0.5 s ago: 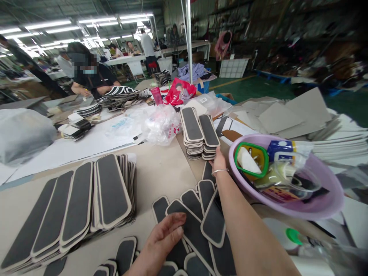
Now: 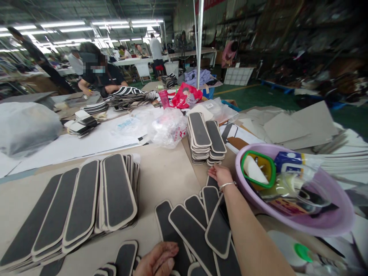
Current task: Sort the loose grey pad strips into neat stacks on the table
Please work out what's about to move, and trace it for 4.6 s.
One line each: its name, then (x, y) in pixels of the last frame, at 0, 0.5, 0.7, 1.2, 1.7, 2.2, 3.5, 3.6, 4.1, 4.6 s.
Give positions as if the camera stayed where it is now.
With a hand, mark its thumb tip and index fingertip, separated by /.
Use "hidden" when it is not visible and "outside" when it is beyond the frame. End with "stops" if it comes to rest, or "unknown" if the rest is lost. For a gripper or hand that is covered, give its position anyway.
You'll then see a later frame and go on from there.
stack of grey pad strips: (216, 141) (216, 141) (216, 141) (216, 141) (216, 138) (213, 140) (207, 154) stops
thick stack of grey pad strips: (121, 261) (121, 261) (121, 261) (121, 261) (121, 261) (121, 261) outside outside outside outside
right hand: (214, 161)/(211, 163) (212, 170)/(216, 166) (210, 183)/(220, 173) (210, 176)/(218, 169) (213, 136)/(218, 138) (212, 138)/(217, 137) outside outside outside outside

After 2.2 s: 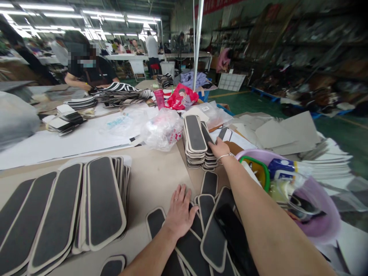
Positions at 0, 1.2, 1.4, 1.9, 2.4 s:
stack of grey pad strips: (209, 144) (205, 160) stops
thick stack of grey pad strips: (113, 267) outside outside outside outside
left hand: (197, 207)/(191, 191) outside outside outside outside
right hand: (208, 143)/(213, 142) outside outside outside outside

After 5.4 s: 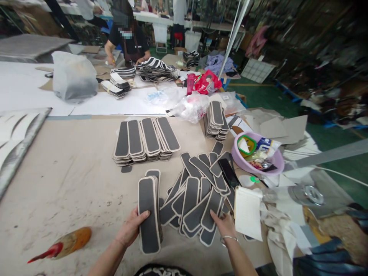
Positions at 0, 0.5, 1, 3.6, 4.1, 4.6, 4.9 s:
thick stack of grey pad strips: (149, 212) (147, 215) (139, 212) (127, 197) (134, 187) (127, 198) (124, 208)
small bunch of grey pad strips: (212, 209) (215, 206) (194, 200) hidden hidden hidden hidden
left hand: (150, 213)/(154, 204) (147, 212)/(152, 202) (139, 209)/(142, 204) (141, 209)/(140, 202) (138, 210)/(131, 191) unknown
right hand: (213, 210)/(218, 209) (209, 204)/(208, 204) (206, 218)/(207, 216) unknown

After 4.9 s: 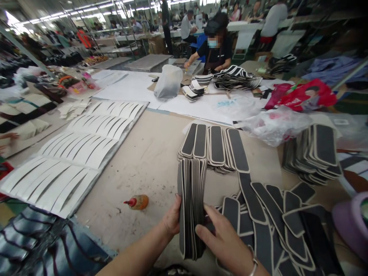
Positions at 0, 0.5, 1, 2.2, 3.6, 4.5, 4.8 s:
thick stack of grey pad strips: (192, 207) (205, 224) (210, 227) (211, 222) (209, 216) (206, 209) (206, 210)
left hand: (178, 193)/(201, 206) (189, 203)/(216, 218) (193, 204)/(221, 222) (189, 201)/(216, 217) (187, 200)/(213, 212) (183, 199)/(212, 208) (184, 199)/(211, 207)
right hand: (196, 227)/(194, 207) (213, 228)/(213, 215) (218, 232)/(217, 215) (223, 226)/(224, 205) (214, 226)/(214, 214) (219, 228)/(209, 219) (217, 230)/(206, 218)

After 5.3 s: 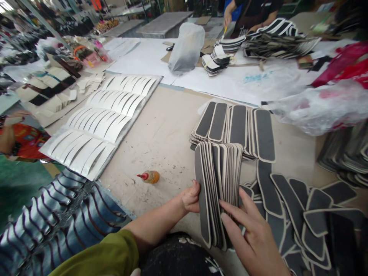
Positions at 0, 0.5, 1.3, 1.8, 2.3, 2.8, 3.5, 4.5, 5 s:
thick stack of grey pad strips: (219, 194) (219, 194) (219, 193) (215, 193) (197, 193) (194, 178) stops
few grey pad strips: hidden hidden hidden (248, 204) (248, 204) (246, 205) (274, 198) outside (267, 188)
left hand: (195, 180)/(223, 196) (196, 181)/(225, 193) (194, 180)/(224, 195) (193, 181)/(221, 195) (193, 186)/(198, 188) (201, 179)/(195, 175) stops
right hand: (225, 218)/(219, 202) (217, 219)/(221, 201) (218, 217)/(220, 200) (220, 215)/(220, 201) (206, 213)/(206, 196) (236, 219)/(254, 205) (272, 194)/(279, 193) outside (270, 182)/(273, 183)

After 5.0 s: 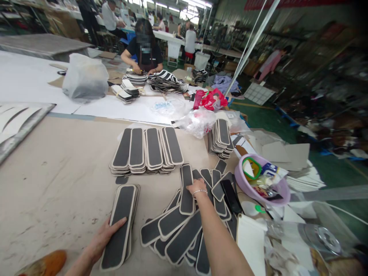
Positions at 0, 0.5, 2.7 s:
few grey pad strips: (187, 189) (188, 189) (118, 233)
left hand: (129, 217)/(125, 216) (127, 217)/(125, 214) (111, 218)/(119, 213)
right hand: (190, 182)/(192, 181) (190, 183)/(193, 181) (125, 220)/(130, 212)

